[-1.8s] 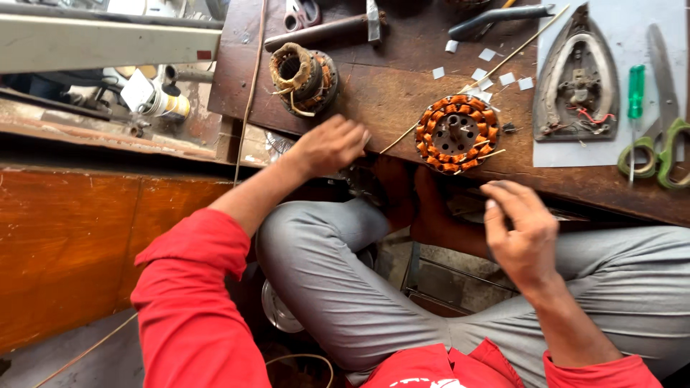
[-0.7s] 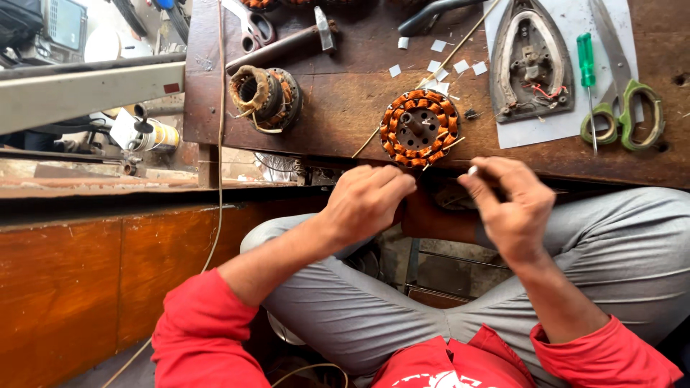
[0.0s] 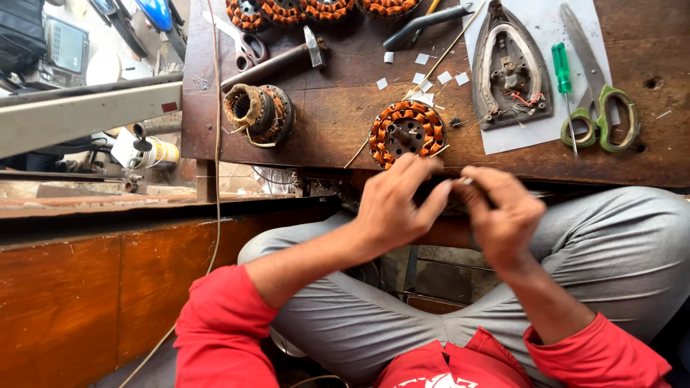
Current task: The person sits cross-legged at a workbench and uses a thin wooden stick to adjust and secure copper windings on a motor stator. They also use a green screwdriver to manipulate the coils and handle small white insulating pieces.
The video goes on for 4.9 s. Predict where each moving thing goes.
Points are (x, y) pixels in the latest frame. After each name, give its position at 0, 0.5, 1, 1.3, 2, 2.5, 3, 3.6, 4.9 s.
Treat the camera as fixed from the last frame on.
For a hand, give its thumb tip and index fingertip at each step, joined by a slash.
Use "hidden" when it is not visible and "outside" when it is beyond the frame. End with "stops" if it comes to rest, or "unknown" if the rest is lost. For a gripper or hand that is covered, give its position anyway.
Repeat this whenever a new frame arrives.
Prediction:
small white insulating piece: (467, 180) (450, 171) (436, 162) (439, 155) hidden hidden hidden hidden hidden
left hand: (445, 188)/(439, 167) (423, 153)/(415, 152) (456, 204)/(455, 201) (453, 260)/(452, 246) (325, 151)/(338, 145) (333, 141)/(345, 139) (330, 129)/(341, 131) (339, 134)/(350, 134) (428, 173)/(412, 150)
right hand: (459, 184)/(470, 171) (459, 167)/(467, 158) (439, 171)/(445, 160) (445, 158)/(448, 151) (447, 173)/(445, 160) (481, 119)/(477, 101) (470, 83)/(469, 70) (463, 82)/(471, 69) (548, 118)/(558, 117)

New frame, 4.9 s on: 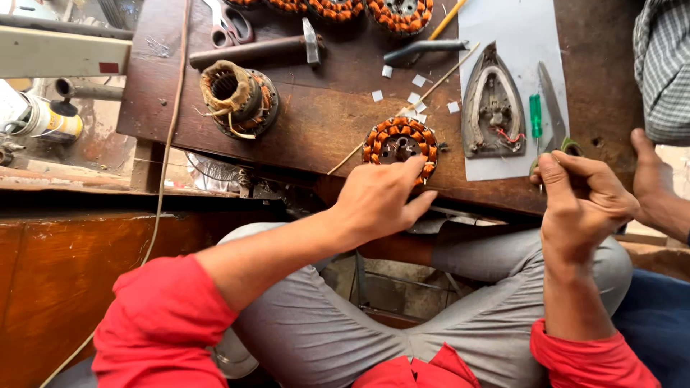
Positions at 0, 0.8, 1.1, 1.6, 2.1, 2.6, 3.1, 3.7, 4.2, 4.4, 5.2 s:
copper-wound fan stator with shaft: (400, 150) (400, 150) (400, 150) (400, 150) (400, 150) (400, 150) (400, 150) (400, 150) (408, 164) stops
left hand: (433, 190)/(416, 166) (416, 179)/(417, 173) (433, 210)/(431, 196) (331, 124)/(341, 121) (335, 131)/(346, 130) (344, 123)/(352, 120) (344, 128)/(355, 128) (361, 157)/(365, 154) (403, 210)/(399, 177) (420, 213)/(415, 176) (412, 207)/(417, 182)
right hand: (542, 154)/(551, 155) (422, 176)/(422, 164) (431, 169)/(432, 159) (434, 174)/(435, 163) (431, 169)/(436, 161) (430, 162)/(434, 152) (435, 170)/(434, 159) (431, 177)/(429, 166) (431, 180)/(433, 171) (432, 176)/(438, 172) (427, 180)/(435, 174)

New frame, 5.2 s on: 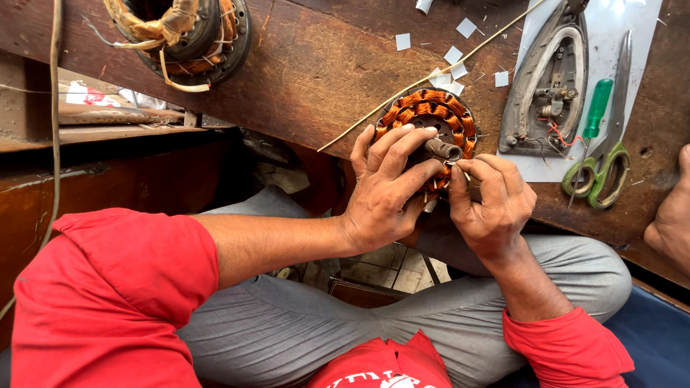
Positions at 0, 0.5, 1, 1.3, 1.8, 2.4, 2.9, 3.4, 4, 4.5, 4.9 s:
copper-wound fan stator with shaft: (428, 138) (428, 137) (427, 137) (427, 139) (441, 122) (436, 125) (417, 142) (422, 145) (418, 137) (427, 141) (430, 138)
left hand: (423, 196)/(440, 169) (426, 193)/(443, 166) (430, 191)/(442, 167) (432, 186)/(443, 161) (438, 178)/(451, 155) (438, 178)/(442, 150) (409, 199)/(425, 158) (366, 183)/(379, 153) (388, 182)/(410, 148) (382, 178)/(397, 148) (396, 179)/(412, 148)
right hand: (452, 166)/(466, 161) (453, 166)/(462, 158) (449, 166)/(463, 151) (458, 172)/(457, 156) (475, 184)/(475, 146) (476, 182)/(459, 142) (469, 190)/(450, 158) (426, 205)/(459, 158) (455, 217)/(484, 162) (433, 179)/(434, 163) (421, 184)/(433, 161)

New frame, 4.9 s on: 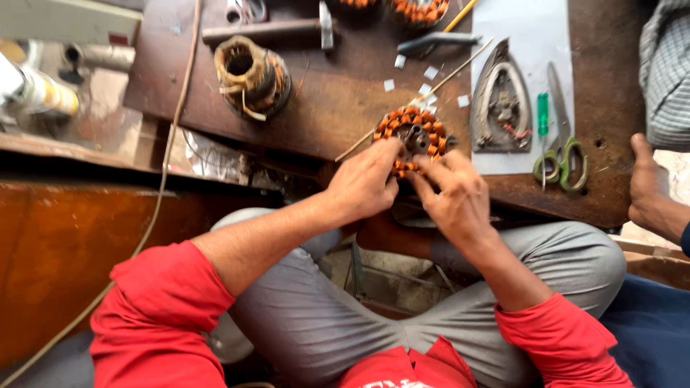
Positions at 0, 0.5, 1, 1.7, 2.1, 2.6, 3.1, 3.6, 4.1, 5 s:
copper-wound fan stator with shaft: (411, 141) (402, 132) (402, 132) (402, 132) (402, 132) (402, 132) (402, 132) (402, 132) (402, 132) (396, 87)
left hand: (394, 180)/(401, 154) (430, 181)/(429, 175) (428, 186)/(434, 178) (429, 174)/(429, 166) (419, 171)/(420, 164) (414, 160)/(425, 160) (420, 176)/(432, 165) (415, 176)/(433, 161) (301, 69)/(269, 47) (331, 62)/(354, 43)
right hand: (413, 180)/(418, 162) (504, 178)/(531, 137) (442, 184)/(453, 151) (456, 172)/(457, 163) (441, 189)/(439, 167) (436, 174)/(439, 167) (440, 170)/(444, 162) (435, 177)/(432, 162) (456, 142)/(473, 110) (477, 36)/(471, 39)

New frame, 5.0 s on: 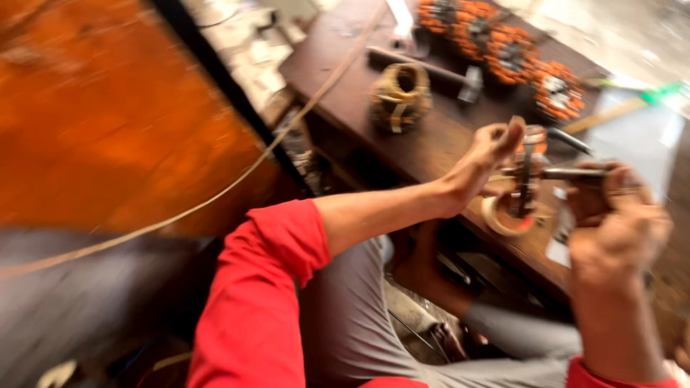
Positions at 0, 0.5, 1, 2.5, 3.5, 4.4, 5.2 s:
copper-wound fan stator with shaft: (527, 172) (400, 22) hidden outside stops
copper-wound fan stator with shaft: (557, 92) (557, 92) (557, 92) (532, 138) (517, 168) (496, 177) (520, 164)
left hand: (516, 130)/(510, 125) outside/(372, 4) unknown
right hand: (627, 167)/(618, 167) (511, 21)/outside (538, 177)/(552, 153) (583, 104)/(566, 114) (496, 205)/(503, 200) (512, 195)/(515, 190) (546, 200)/(541, 187)

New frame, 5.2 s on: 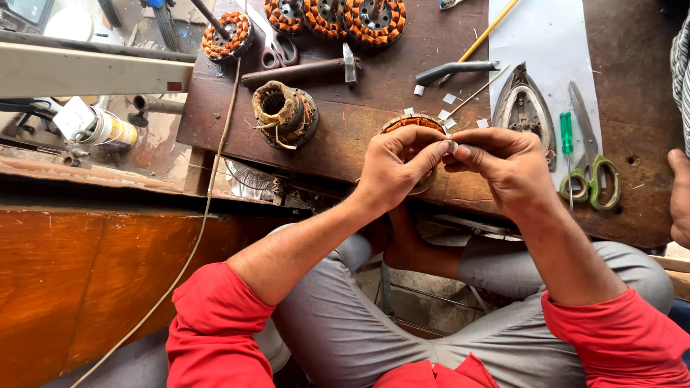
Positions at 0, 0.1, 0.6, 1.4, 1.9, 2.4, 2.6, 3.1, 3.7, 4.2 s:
copper-wound fan stator with shaft: (414, 135) (414, 135) (414, 135) (418, 159) (429, 161) (432, 164) stops
small white insulating piece: (451, 145) (452, 144) (455, 150) (455, 174) (438, 188) (446, 184) (442, 188) (437, 181) (436, 179) hidden
left hand: (443, 148)/(447, 140) (443, 149)/(447, 141) (449, 157)/(450, 147) (417, 165)/(413, 138) (431, 181)/(435, 150) (430, 180)/(442, 156) (429, 184)/(442, 160) (429, 186)/(440, 161) (426, 185)/(431, 163) (422, 192)/(433, 165)
right hand: (463, 149)/(454, 137) (462, 151)/(455, 138) (462, 151)/(456, 140) (460, 179)/(463, 170) (442, 189)/(450, 187) (448, 185)/(458, 181) (446, 187)/(454, 183) (446, 187)/(445, 183) (440, 189)/(442, 179) (442, 192)/(434, 176)

